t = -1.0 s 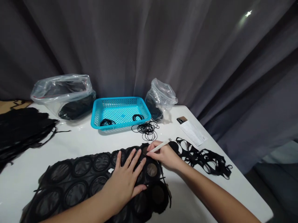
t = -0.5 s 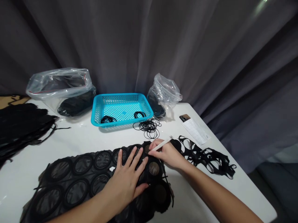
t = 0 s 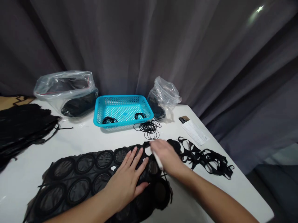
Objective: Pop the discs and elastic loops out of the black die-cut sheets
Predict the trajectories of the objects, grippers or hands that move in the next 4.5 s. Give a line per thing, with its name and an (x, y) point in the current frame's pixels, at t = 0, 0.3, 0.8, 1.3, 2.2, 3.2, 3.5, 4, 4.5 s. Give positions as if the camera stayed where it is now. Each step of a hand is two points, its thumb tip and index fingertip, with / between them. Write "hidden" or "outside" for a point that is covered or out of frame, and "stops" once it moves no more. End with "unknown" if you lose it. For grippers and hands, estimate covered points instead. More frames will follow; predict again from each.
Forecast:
white pen-shaped craft knife: (158, 160) (179, 147) (170, 168) (163, 184) (181, 197) (164, 205) (163, 205) (160, 216) (163, 175)
left hand: (146, 182)/(150, 159) (148, 191)/(154, 169) (147, 204)/(157, 181) (147, 202)/(157, 181) outside/(163, 210) outside/(145, 219) outside outside outside/(144, 208)
right hand: (156, 148)/(153, 148) (168, 145)/(167, 148) (158, 172)/(162, 176) (162, 167)/(158, 167) (166, 202)/(172, 209) (149, 211)/(150, 218) (147, 213)/(151, 221) (147, 218)/outside (154, 170)/(152, 174)

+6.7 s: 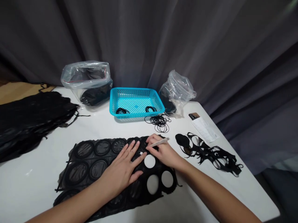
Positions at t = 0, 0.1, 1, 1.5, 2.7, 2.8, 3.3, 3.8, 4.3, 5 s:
white pen-shaped craft knife: (158, 143) (155, 151) (142, 142) (140, 151) (146, 163) (146, 163) (144, 168) (151, 192) (149, 191) (143, 222)
left hand: (141, 170)/(148, 154) (140, 169)/(148, 154) (128, 174)/(132, 155) (128, 174)/(132, 156) (124, 197)/(134, 178) (124, 197)/(134, 178) (123, 196)/(134, 179) outside/(137, 209) outside/(138, 213) outside/(138, 212)
right hand: (148, 147)/(149, 150) (147, 149)/(145, 152) (133, 147)/(135, 150) (132, 152)/(130, 154) (134, 170)/(137, 175) (134, 170)/(137, 175) (141, 158)/(138, 161) (137, 194)/(133, 195) (135, 203)/(133, 202) (137, 204)/(132, 206)

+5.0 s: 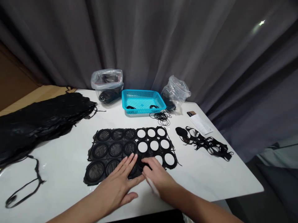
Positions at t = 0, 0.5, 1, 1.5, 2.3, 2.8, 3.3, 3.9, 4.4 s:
white pen-shaped craft knife: (151, 183) (148, 151) (140, 162) (131, 176) (138, 144) (133, 167) (140, 125) (136, 129) (145, 119)
stack of black discs: hidden hidden hidden hidden hidden hidden (129, 128) (133, 126) (135, 124)
left hand: (134, 191)/(147, 174) (125, 195)/(136, 173) (118, 200)/(129, 180) (117, 198)/(129, 179) (121, 176)/(129, 158) (121, 175)/(130, 158) (125, 161)/(128, 145) (124, 156)/(129, 142) (124, 155)/(129, 142)
right hand: (146, 172)/(142, 172) (141, 152)/(139, 155) (129, 173)/(132, 173) (133, 169)/(130, 171) (129, 152)/(131, 153) (129, 156)/(127, 158) (133, 127)/(133, 130) (128, 136)/(130, 137) (139, 122)/(138, 125)

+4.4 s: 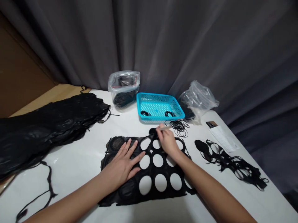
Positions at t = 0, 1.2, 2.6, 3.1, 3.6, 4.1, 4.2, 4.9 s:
white pen-shaped craft knife: (165, 128) (131, 162) (133, 188) (140, 130) (122, 140) (120, 148) (116, 153) (119, 142)
stack of black discs: (153, 133) hidden hidden (129, 136) hidden hidden hidden hidden
left hand: (139, 167)/(146, 153) (126, 171)/(130, 156) (119, 194)/(129, 177) (119, 179)/(122, 162) (114, 172)/(116, 156) stops
right hand: (157, 131)/(156, 135) (131, 149)/(128, 151) (127, 175)/(126, 177) (132, 134)/(133, 138) (113, 149)/(116, 152) (113, 152)/(112, 154) (113, 153)/(111, 154) (120, 141)/(116, 143)

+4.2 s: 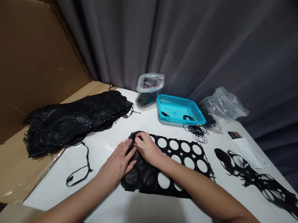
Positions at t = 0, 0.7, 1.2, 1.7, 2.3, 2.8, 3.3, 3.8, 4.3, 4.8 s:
white pen-shaped craft knife: (139, 144) (141, 135) (231, 141) (273, 171) (148, 151) (141, 159) (157, 148) (145, 176) (144, 178) (166, 147)
stack of black discs: hidden hidden (197, 143) (243, 169) (245, 171) stops
small bunch of black discs: hidden hidden hidden hidden hidden hidden (143, 156) (146, 152) (150, 149) (154, 145)
left hand: (136, 160)/(137, 147) (135, 159)/(137, 147) (133, 158)/(136, 143) (133, 166)/(139, 149) (131, 181)/(133, 165) (127, 180)/(134, 164) (124, 185)/(130, 170) (124, 207)/(132, 192) (122, 205)/(133, 191) (120, 204)/(132, 192)
right hand: (136, 143)/(134, 144) (143, 133)/(138, 135) (206, 137)/(208, 142) (257, 169)/(265, 176) (136, 159)/(138, 161) (133, 164)/(133, 167) (146, 150)/(146, 154) (134, 185)/(138, 188) (133, 186)/(137, 190) (154, 145)/(153, 149)

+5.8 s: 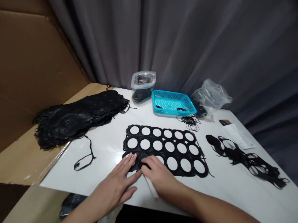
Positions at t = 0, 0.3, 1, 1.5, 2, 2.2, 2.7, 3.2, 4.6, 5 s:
white pen-shaped craft knife: (151, 185) (185, 138) (240, 167) (222, 169) (224, 164) (241, 149) (211, 149) (204, 158) (203, 123) (198, 123)
small bunch of black discs: (164, 139) (169, 142) (234, 153) stops
left hand: (131, 182)/(143, 170) (131, 179)/(143, 170) (183, 174)/(197, 165) (185, 173)/(201, 166) (184, 174)/(198, 167) (189, 177)/(201, 166) (187, 160)/(196, 150) (185, 160)/(195, 150) (187, 154)/(192, 144) (178, 147)/(181, 136)
right hand: (145, 171)/(142, 173) (172, 136)/(172, 141) (218, 157)/(217, 162) (207, 163)/(207, 166) (220, 156)/(213, 152) (225, 141)/(222, 145) (199, 148)/(198, 149) (200, 147)/(196, 147) (203, 124)/(200, 126) (188, 125)/(191, 129)

